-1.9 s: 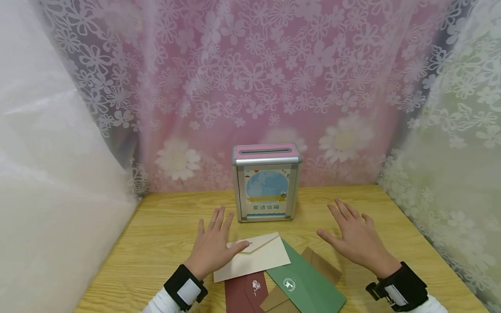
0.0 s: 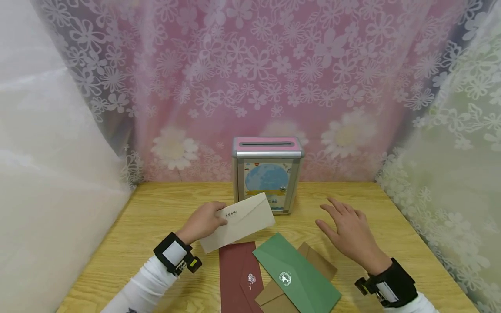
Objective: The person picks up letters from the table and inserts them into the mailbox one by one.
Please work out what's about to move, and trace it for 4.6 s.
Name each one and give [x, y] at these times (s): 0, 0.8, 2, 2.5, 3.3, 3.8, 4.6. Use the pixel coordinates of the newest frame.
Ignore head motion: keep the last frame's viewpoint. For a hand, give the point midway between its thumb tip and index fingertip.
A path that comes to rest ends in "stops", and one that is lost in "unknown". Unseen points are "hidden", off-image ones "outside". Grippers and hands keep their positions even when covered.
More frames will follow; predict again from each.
cream envelope: [238, 222] [277, 148] [270, 111] [272, 124] [265, 141] hidden hidden
left hand: [234, 217] [258, 154] [261, 124] [261, 134] [255, 139] [255, 143] [236, 156]
right hand: [321, 214] [292, 173] [291, 119] [289, 97] [281, 138] [281, 142] [304, 149]

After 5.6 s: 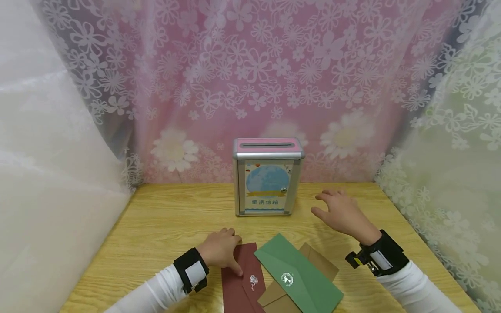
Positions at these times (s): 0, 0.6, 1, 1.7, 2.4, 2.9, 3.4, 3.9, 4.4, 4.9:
dark red envelope: [243, 280] [240, 277] [236, 273] [220, 254] [253, 224] [269, 215] [278, 193] [279, 163] [282, 126] [279, 104]
left hand: [246, 255] [241, 253] [233, 242] [222, 213] [251, 186] [268, 182] [268, 180] [266, 168] [264, 133] [264, 112]
right hand: [317, 203] [318, 209] [318, 212] [315, 210] [290, 217] [282, 213] [291, 194] [293, 165] [295, 129] [292, 106]

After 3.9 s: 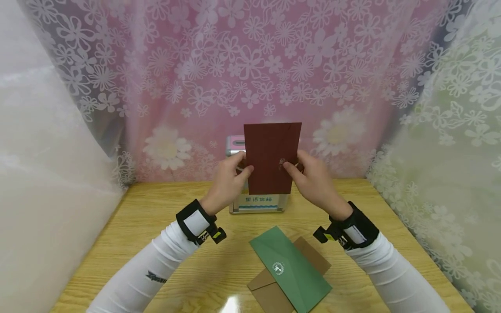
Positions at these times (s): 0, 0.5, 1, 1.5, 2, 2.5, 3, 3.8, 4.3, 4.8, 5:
dark red envelope: [271, 159] [273, 122] [271, 100] [268, 110] [267, 123] [261, 132] [259, 140] hidden hidden hidden hidden
left hand: [258, 165] [257, 130] [256, 109] [255, 118] [255, 128] [250, 122] [248, 138] [248, 140] [237, 147] [237, 176] [247, 191]
right hand: [285, 162] [287, 126] [284, 103] [281, 113] [288, 94] [279, 121] [276, 138] [275, 140] [286, 142] [309, 157] [311, 166]

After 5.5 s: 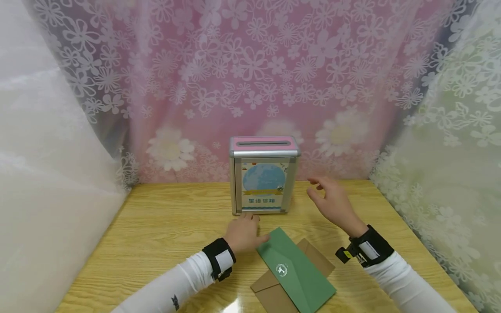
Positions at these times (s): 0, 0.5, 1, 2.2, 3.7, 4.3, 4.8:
green envelope: [294, 269] [293, 267] [290, 269] [287, 270] [271, 187] [274, 175] [276, 170]
left hand: [267, 229] [272, 240] [271, 242] [269, 244] [267, 173] [260, 172] [259, 177]
right hand: [310, 185] [298, 182] [293, 177] [285, 192] [287, 185] [290, 170] [293, 168]

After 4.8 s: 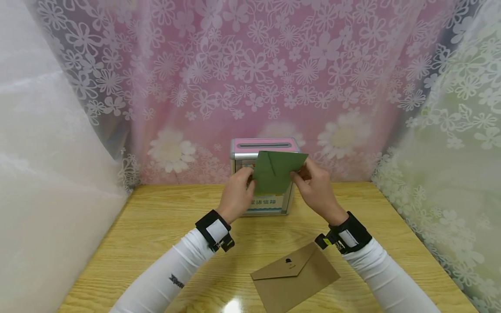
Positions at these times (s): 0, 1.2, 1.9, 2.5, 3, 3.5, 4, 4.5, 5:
green envelope: [276, 172] [281, 147] [279, 118] [276, 103] [272, 111] [265, 125] [266, 135] [265, 143] hidden
left hand: [260, 179] [266, 159] [261, 133] [259, 119] [256, 123] [250, 105] [257, 126] [256, 141] [256, 143]
right hand: [294, 170] [299, 155] [300, 127] [296, 112] [290, 121] [284, 136] [282, 122] [279, 140] [278, 143]

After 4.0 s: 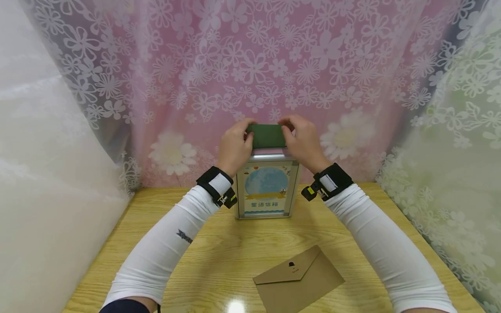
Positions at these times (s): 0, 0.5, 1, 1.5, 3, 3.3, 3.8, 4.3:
left hand: [257, 128] [256, 142] [256, 145] [258, 145] [291, 266] [291, 271] stops
right hand: [283, 123] [280, 141] [279, 145] [281, 146] [323, 180] [325, 190] [324, 203] [322, 210]

